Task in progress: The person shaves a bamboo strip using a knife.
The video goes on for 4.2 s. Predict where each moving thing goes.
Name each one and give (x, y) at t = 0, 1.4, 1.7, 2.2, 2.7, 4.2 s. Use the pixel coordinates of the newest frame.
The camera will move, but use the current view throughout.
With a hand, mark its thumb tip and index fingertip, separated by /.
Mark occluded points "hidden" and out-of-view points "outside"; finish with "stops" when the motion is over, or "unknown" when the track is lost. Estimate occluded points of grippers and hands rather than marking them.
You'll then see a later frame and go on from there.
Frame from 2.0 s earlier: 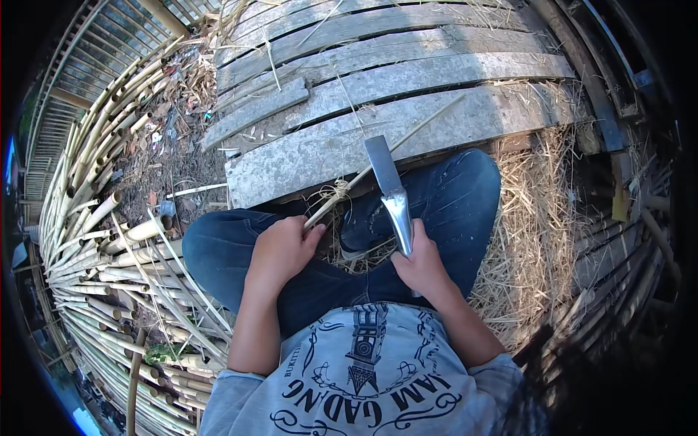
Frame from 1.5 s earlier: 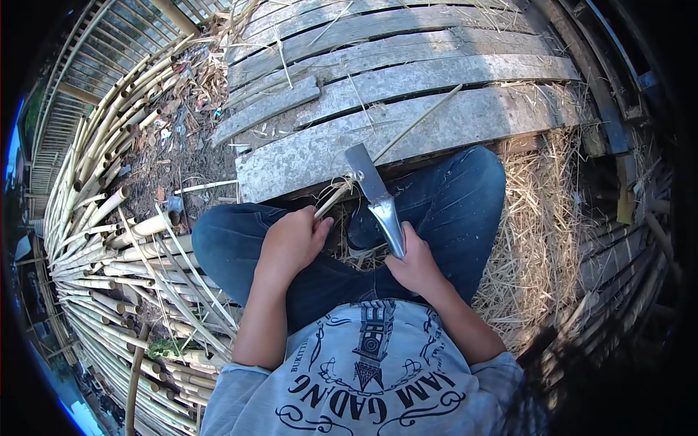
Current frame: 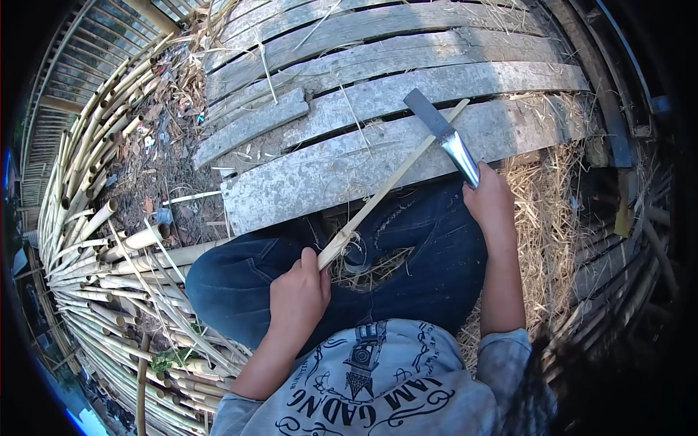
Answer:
steel knife with metal handle: (449, 140) (469, 145) (468, 148) (476, 135) (461, 142) (460, 159)
right hand: (468, 186)/(478, 177) (475, 194)/(483, 183) (472, 200)/(480, 187) (493, 182)/(496, 161) (481, 189)/(485, 167) (461, 207)/(470, 188)

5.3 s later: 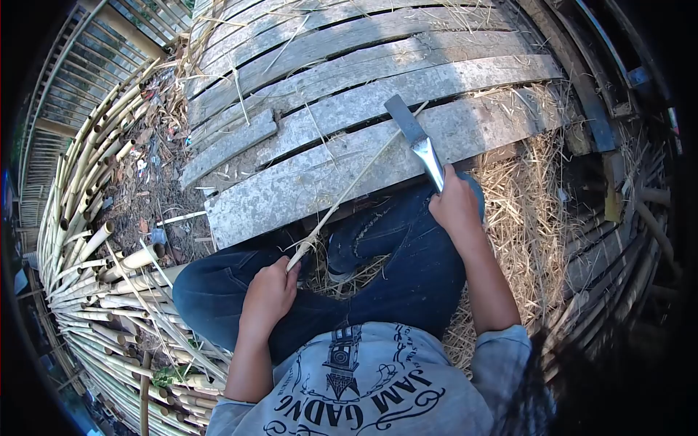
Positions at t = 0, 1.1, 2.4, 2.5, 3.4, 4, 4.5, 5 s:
thin bamboo strip: (356, 181) (356, 182) (362, 176) (362, 176) (352, 202) (344, 199) (342, 203) (337, 205)
steel knife with metal handle: (422, 147) (409, 150) (343, 221) (344, 227) (404, 171) (357, 191) (378, 183) (389, 167)
left hand: (297, 265)/(289, 273) (298, 263)/(289, 273) (300, 265)/(291, 275) (300, 266)/(291, 275) (304, 304)/(299, 307) (297, 304)/(291, 302) (295, 307)/(290, 309) (293, 309)/(289, 310)
right hand: (437, 195)/(446, 176) (429, 195)/(436, 179) (373, 246)/(379, 228) (376, 252)/(382, 235) (430, 202)/(436, 202) (398, 220)/(401, 215) (414, 204)/(420, 200) (416, 200)/(421, 195)

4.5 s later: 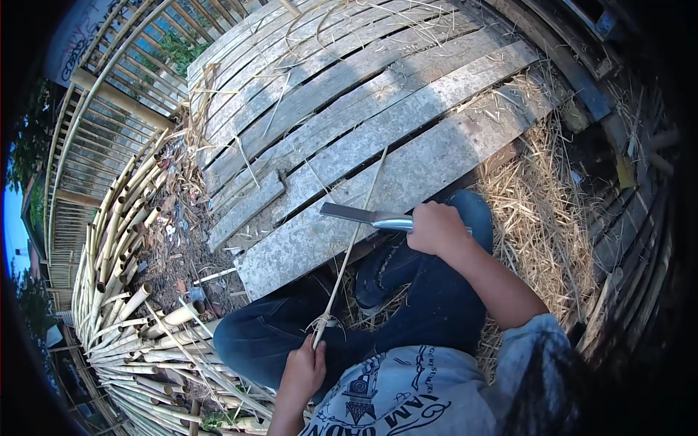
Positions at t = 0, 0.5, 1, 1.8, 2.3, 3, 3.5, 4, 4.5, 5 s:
thin bamboo strip: (351, 245) (347, 248) (362, 263) (355, 276) (357, 275) (372, 281) (372, 275) (374, 279) (375, 283) (379, 284)
steel knife with metal handle: (381, 220) (388, 203) (421, 189) (416, 224) (367, 275) (421, 220) (417, 240) (405, 247) (428, 229) (433, 242)
left hand: (322, 343)/(319, 345) (320, 345)/(318, 346) (322, 356)/(319, 361) (315, 366)/(311, 373) (318, 363)/(314, 369) (324, 371)/(315, 364) (322, 369)/(313, 358) (324, 370)/(315, 362) (326, 372)/(315, 360) (320, 376)/(314, 359)
right hand: (417, 233)/(423, 227) (419, 228)/(423, 222) (451, 207)/(457, 201) (450, 236)/(458, 228) (391, 303)/(398, 288) (422, 247)/(427, 240) (427, 276)/(428, 269) (419, 279)/(421, 269) (434, 267)/(434, 256) (435, 281)/(434, 269)

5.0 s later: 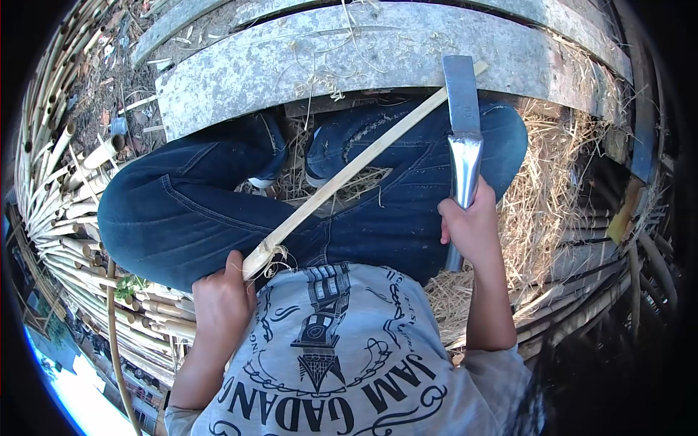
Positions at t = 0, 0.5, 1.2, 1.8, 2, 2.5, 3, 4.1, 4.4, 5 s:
thin bamboo strip: (360, 163) (351, 167) (359, 159) (357, 149) (357, 150) (353, 155) (351, 152) stops
steel knife with metal handle: (466, 149) (481, 134) (443, 145) (437, 153) (444, 135) (444, 134) (433, 147) (432, 160) (412, 163) (384, 179)
right hand: (445, 202)/(447, 182) (464, 185)/(465, 167) (443, 197)/(440, 163) (431, 207)/(430, 178) (434, 196)/(433, 175) (431, 195)/(429, 172) (417, 204)/(419, 179) (420, 217)/(414, 179) (413, 217)/(405, 179) (393, 239)/(378, 206)

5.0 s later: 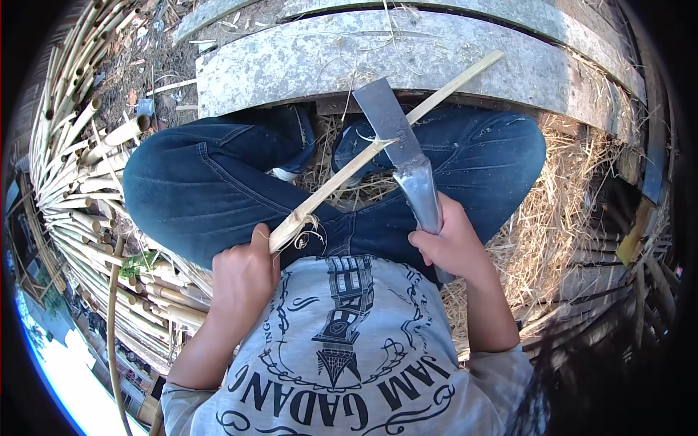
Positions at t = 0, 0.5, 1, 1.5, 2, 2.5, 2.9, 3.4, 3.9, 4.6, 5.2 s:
thin bamboo strip: (378, 145) (398, 135) (401, 128) (400, 126) (413, 116) (405, 120) (406, 113) (409, 109) (411, 110) (411, 113) (413, 123)
steel knife with metal handle: (413, 173) (412, 174) (405, 176) (438, 161) (409, 185) (405, 185) (413, 180) (407, 181) (426, 179) (404, 180) (404, 188)
left hand: (274, 255)/(262, 233) (287, 245)/(276, 222) (298, 230)/(287, 216) (308, 217)/(292, 220) (316, 204)/(300, 200) (311, 204)/(296, 200) (310, 204)/(293, 209) (310, 202)/(293, 206) (311, 202)/(293, 205) (312, 204)/(297, 205) (309, 205)/(296, 214)
right hand: (418, 233)/(406, 200) (412, 232)/(407, 204) (393, 237)/(395, 219) (410, 217)/(420, 203) (408, 256)/(409, 240) (405, 240)/(408, 222) (415, 244)/(415, 225) (409, 244)/(410, 228) (427, 251)/(425, 233) (409, 249)/(409, 235) (413, 271)/(408, 256)

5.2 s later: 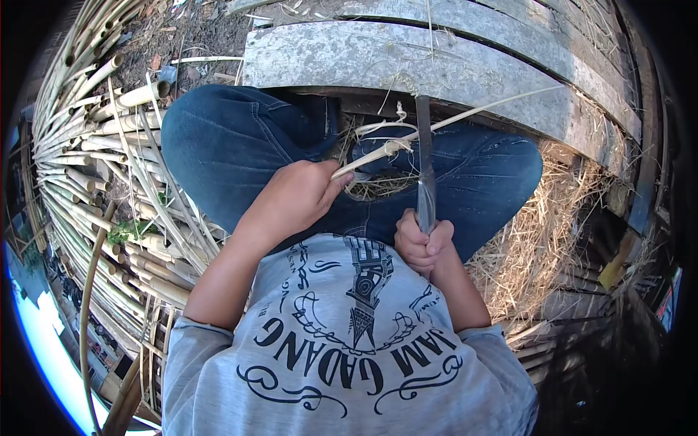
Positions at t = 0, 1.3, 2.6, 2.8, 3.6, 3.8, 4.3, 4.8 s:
thin bamboo strip: (445, 122) (439, 117) (439, 132) (444, 130) (441, 129) (443, 133) stops
steel knife with metal handle: (426, 178) (431, 179) (427, 176) (434, 175) (415, 183) (439, 173) (414, 187) (410, 229)
left hand: (347, 176)/(330, 184) (341, 178)/(327, 176) (340, 182)/(324, 182) (341, 186)/(330, 180) (341, 181)/(327, 181) (346, 181)/(333, 179) (348, 181)/(337, 181) (342, 194)/(325, 193)
right hand: (427, 250)/(422, 238) (420, 234)/(420, 220) (409, 236)/(419, 224) (411, 221)/(424, 213) (410, 247)/(415, 233) (414, 219)/(424, 214) (421, 222)/(430, 197) (429, 239)/(439, 216)

